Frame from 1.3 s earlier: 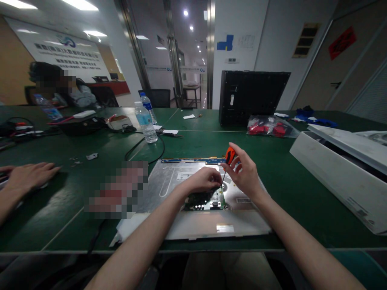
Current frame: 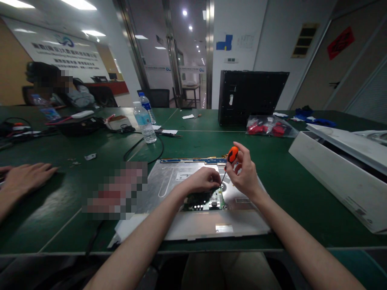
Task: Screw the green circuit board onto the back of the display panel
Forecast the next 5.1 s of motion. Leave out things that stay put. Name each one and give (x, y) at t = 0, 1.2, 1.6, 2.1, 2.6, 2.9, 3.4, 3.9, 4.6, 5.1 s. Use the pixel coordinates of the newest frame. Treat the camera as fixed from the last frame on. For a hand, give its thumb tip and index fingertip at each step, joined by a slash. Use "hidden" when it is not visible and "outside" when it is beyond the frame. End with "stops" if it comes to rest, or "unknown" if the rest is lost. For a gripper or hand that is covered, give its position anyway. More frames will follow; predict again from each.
orange and black screwdriver: (230, 161) (229, 161) (230, 161) (223, 163) stops
right hand: (227, 164)/(232, 144) (225, 162)/(231, 145) (226, 160)/(228, 147) (216, 152)/(226, 157) (211, 155)/(218, 156) (211, 155)/(221, 156) (207, 160)/(220, 159) (210, 159)/(219, 158) (219, 161)/(219, 155) (218, 158)/(220, 155)

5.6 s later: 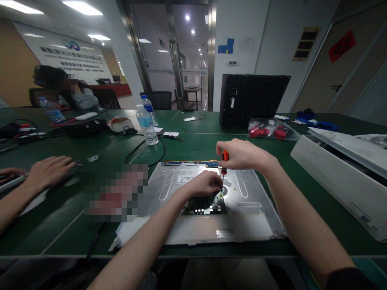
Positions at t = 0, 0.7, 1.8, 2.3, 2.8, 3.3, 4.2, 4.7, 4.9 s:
orange and black screwdriver: (224, 168) (226, 167) (225, 167) (225, 166) (226, 166) (225, 167) (225, 167) (230, 159) (236, 152)
left hand: (217, 190)/(221, 191) (220, 191)/(223, 191) (219, 190)/(222, 191) (220, 190)/(222, 191) (220, 190)/(221, 191) (220, 190)/(221, 191) (219, 189)/(221, 191) (217, 185)/(221, 186) (206, 172)/(208, 174)
right hand: (219, 164)/(221, 158) (217, 163)/(221, 159) (221, 164)/(221, 159) (221, 166)/(221, 159) (227, 167)/(219, 160) (225, 165)/(222, 159) (224, 164)/(221, 157) (227, 158)/(227, 149) (233, 151)/(236, 148)

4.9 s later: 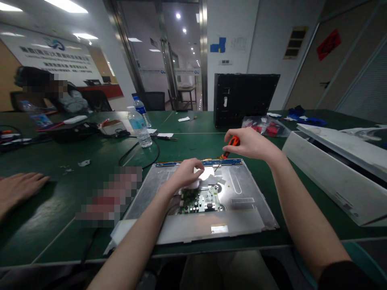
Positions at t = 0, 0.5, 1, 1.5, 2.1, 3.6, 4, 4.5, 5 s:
orange and black screwdriver: (228, 151) (249, 163) (246, 164) (246, 164) (244, 165) (232, 176) stops
left hand: (200, 172)/(203, 173) (181, 179)/(184, 180) (191, 186)/(198, 188) (215, 204)/(222, 203) (219, 206)/(222, 206) (214, 221)/(219, 215) stops
right hand: (225, 150)/(228, 147) (245, 159)/(246, 165) (243, 160)/(245, 165) (243, 160)/(244, 165) (242, 162)/(243, 165) (231, 161)/(233, 168) (231, 161)/(234, 169) (231, 163)/(233, 170) (233, 164)/(235, 170)

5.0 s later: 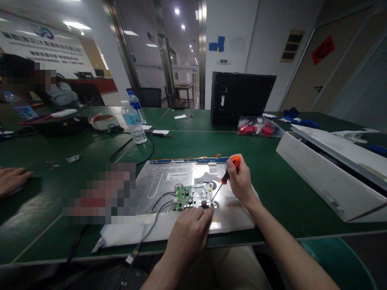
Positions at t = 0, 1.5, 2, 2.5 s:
orange and black screwdriver: (228, 174) (227, 180) (222, 179) (219, 180)
right hand: (228, 161)/(229, 168) (223, 171)/(225, 171) (220, 178)/(219, 160) (214, 181)/(217, 163)

